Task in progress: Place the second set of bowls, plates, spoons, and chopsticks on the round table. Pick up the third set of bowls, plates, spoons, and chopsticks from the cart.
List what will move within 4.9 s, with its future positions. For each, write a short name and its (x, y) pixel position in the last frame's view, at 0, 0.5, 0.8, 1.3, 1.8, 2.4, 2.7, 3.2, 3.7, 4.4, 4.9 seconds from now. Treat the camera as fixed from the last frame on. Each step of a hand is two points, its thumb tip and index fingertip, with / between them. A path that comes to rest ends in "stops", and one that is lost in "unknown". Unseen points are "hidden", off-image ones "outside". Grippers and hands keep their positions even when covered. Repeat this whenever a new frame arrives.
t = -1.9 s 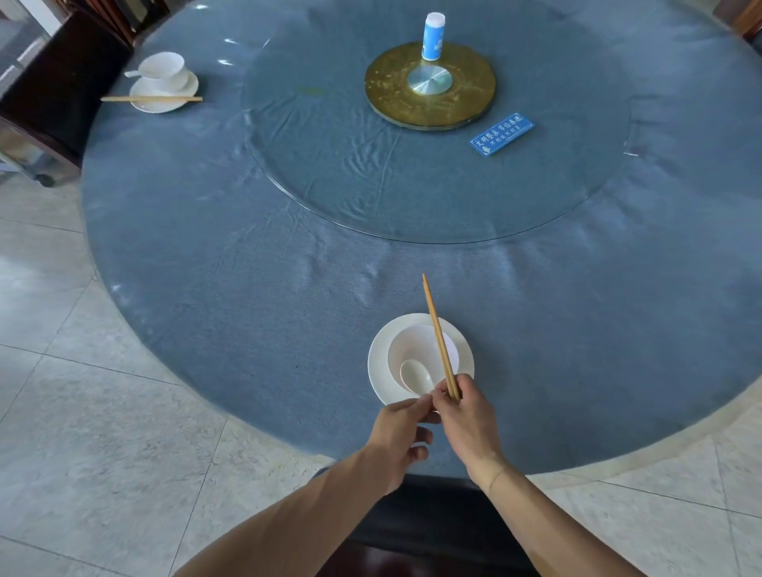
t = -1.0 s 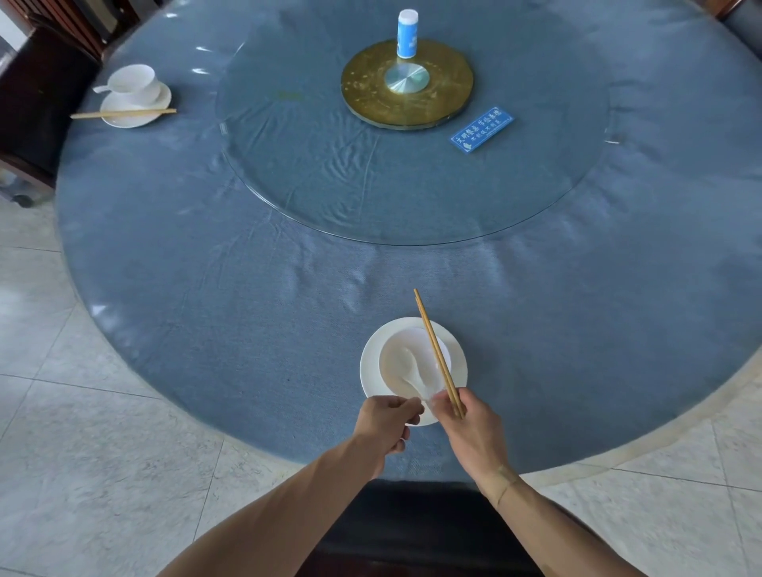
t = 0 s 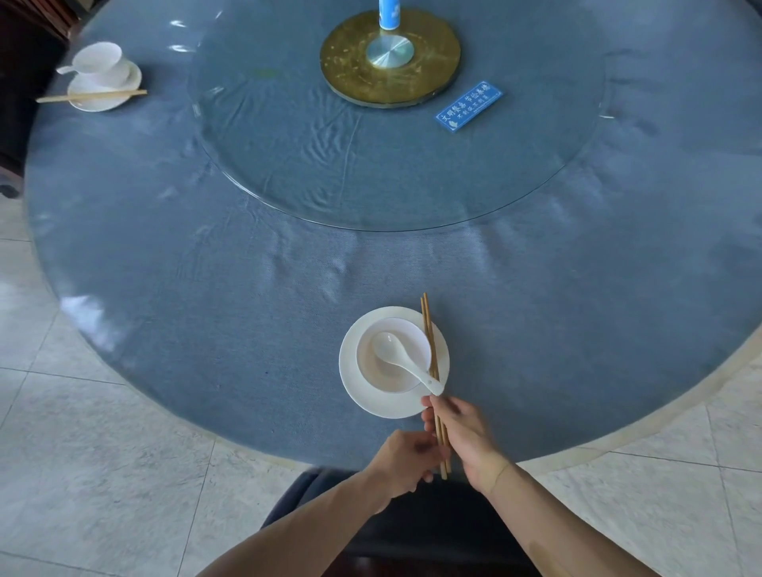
pair of wooden chopsticks: (436, 383) (430, 370) (429, 373) (428, 373) (427, 373) (430, 363) (430, 363) hidden hidden hidden hidden
left hand: (444, 446)/(448, 461) (434, 432)/(435, 447) (429, 433)/(430, 446) (428, 432)/(429, 451) (419, 437)/(420, 448) (265, 443)/(267, 426) (50, 501)/(55, 473) outside outside outside outside
right hand: (433, 393)/(420, 405) (430, 416)/(428, 419) (431, 420)/(429, 424) (431, 422)/(429, 423) (433, 423)/(435, 422) (288, 446)/(295, 427) (69, 485)/(89, 454) outside outside outside outside

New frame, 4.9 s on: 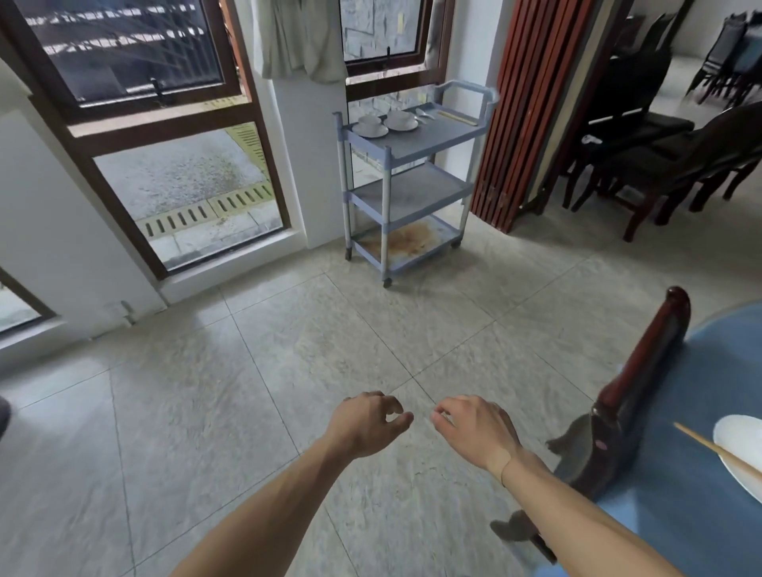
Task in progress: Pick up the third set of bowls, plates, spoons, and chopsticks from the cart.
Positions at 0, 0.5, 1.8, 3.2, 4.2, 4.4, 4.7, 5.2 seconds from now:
white plate with bowl: (370, 127) (370, 127) (370, 127) (370, 127) (372, 127) (373, 125) (374, 118) (394, 104)
left hand: (412, 411)/(402, 411) (437, 286)/(430, 292) (428, 147)/(425, 156) (380, 127)/(379, 134) (368, 141)/(365, 141) (369, 141)/(365, 141) (372, 133)/(366, 134) (390, 117)/(382, 117)
right hand: (434, 408)/(438, 415) (456, 282)/(458, 290) (442, 143)/(444, 151) (393, 121)/(394, 127) (386, 139)/(387, 134) (387, 135)/(388, 130) (389, 129)/(390, 123) (409, 114)/(410, 111)

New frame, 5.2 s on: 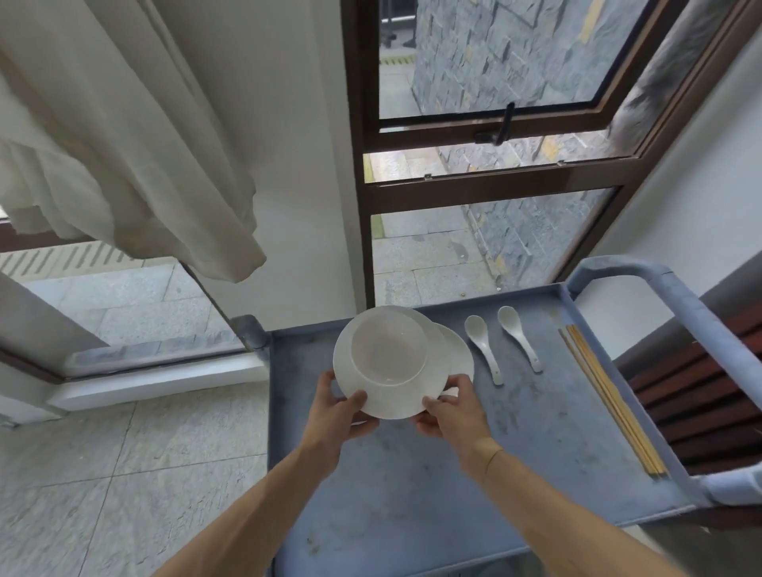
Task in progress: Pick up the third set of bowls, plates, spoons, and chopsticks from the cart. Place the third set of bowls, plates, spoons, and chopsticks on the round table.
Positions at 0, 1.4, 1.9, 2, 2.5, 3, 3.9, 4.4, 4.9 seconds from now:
white plate with bowl: (391, 360) (496, 397) (502, 398) (502, 398) (494, 400) (499, 397) (525, 383) (654, 425) outside
white ceramic spoon: (517, 333) (528, 332) (585, 378) (595, 385) (602, 386) (585, 378) (592, 380) outside outside
pair of wooden chopsticks: (610, 401) (610, 401) (610, 401) (606, 387) (610, 403) (604, 399) (618, 405) (751, 495) outside
left hand: (365, 395)/(348, 372) (468, 431)/(450, 407) (468, 429)/(458, 401) (468, 428)/(458, 399) (460, 428)/(450, 399) (463, 425)/(455, 396) (484, 406)/(481, 379) (584, 428)/(590, 401) outside
right hand: (427, 401)/(436, 390) (533, 350)/(541, 351) (593, 396)/(597, 401) (599, 403)/(606, 402) (606, 407)/(612, 405) (594, 398)/(608, 399) (595, 394)/(597, 397) (715, 453)/(720, 458) outside

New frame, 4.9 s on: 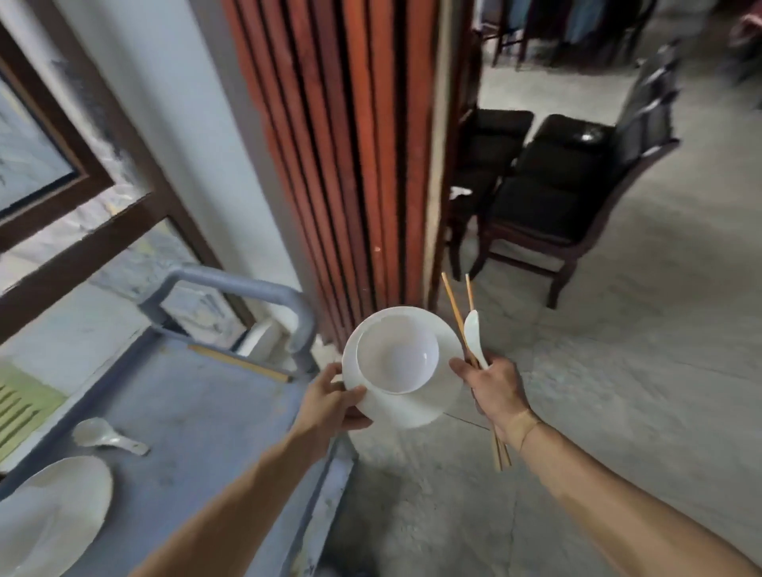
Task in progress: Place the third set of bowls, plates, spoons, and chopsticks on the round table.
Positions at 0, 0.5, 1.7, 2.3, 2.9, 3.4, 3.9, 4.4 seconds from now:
white plate with bowl: (402, 364) (662, 431) outside outside outside outside outside outside
white ceramic spoon: (474, 337) outside outside outside outside outside hidden outside
pair of wooden chopsticks: (480, 374) outside outside outside outside outside hidden outside
left hand: (369, 394)/(365, 377) (601, 427)/(597, 405) outside outside outside outside outside outside
right hand: (458, 361)/(467, 371) (739, 470)/(740, 486) outside outside outside outside outside outside

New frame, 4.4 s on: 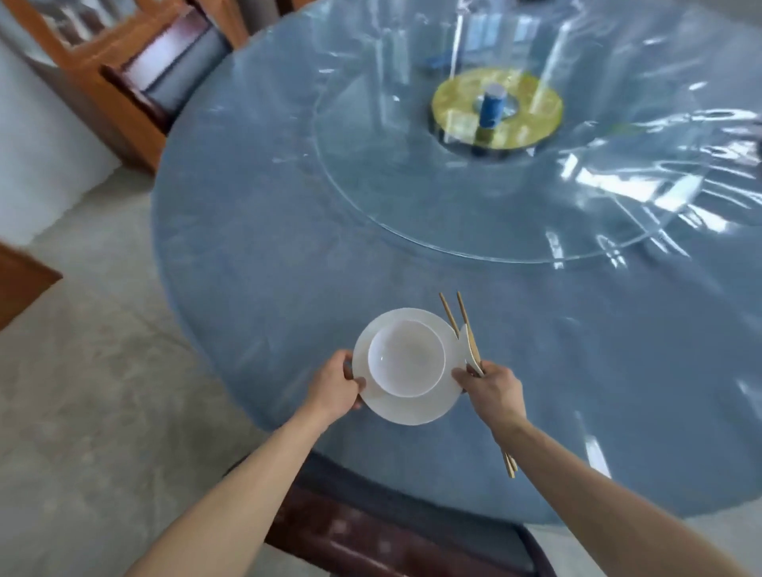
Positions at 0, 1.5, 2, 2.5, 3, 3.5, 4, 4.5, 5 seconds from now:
white ceramic spoon: (468, 350) (424, 371) (415, 382) (417, 372) (426, 376) stops
pair of wooden chopsticks: (482, 381) (459, 384) (445, 378) (467, 374) (481, 432) (452, 411) (448, 402) stops
left hand: (357, 379)/(360, 361) (441, 403)/(445, 422) (431, 405)/(440, 412) (430, 412)/(432, 416) (465, 467)/(446, 488) (451, 453)/(443, 474) (436, 439)/(434, 461) stops
right hand: (459, 373)/(464, 386) (442, 383)/(450, 396) (433, 387)/(441, 399) (437, 368)/(461, 390) (480, 417)/(466, 422) (452, 436)/(441, 447) (445, 425)/(438, 436) (448, 420)/(446, 429) (449, 421)/(447, 430)

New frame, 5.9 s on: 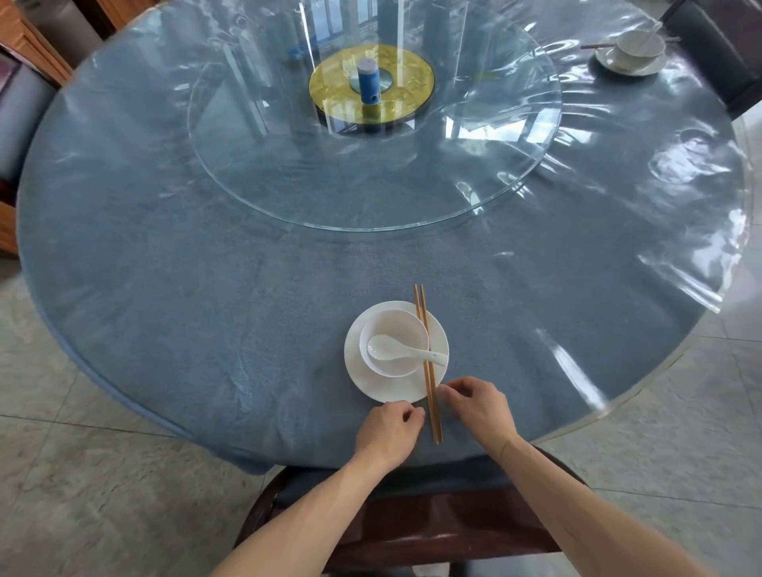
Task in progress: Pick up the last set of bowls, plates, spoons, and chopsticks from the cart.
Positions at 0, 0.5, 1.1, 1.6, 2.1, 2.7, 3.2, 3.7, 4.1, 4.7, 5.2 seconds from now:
left hand: (420, 406)/(416, 430) (575, 411)/(563, 405) outside outside outside outside outside outside outside outside outside
right hand: (439, 384)/(440, 392) (604, 402)/(596, 402) outside outside outside outside outside outside outside outside outside

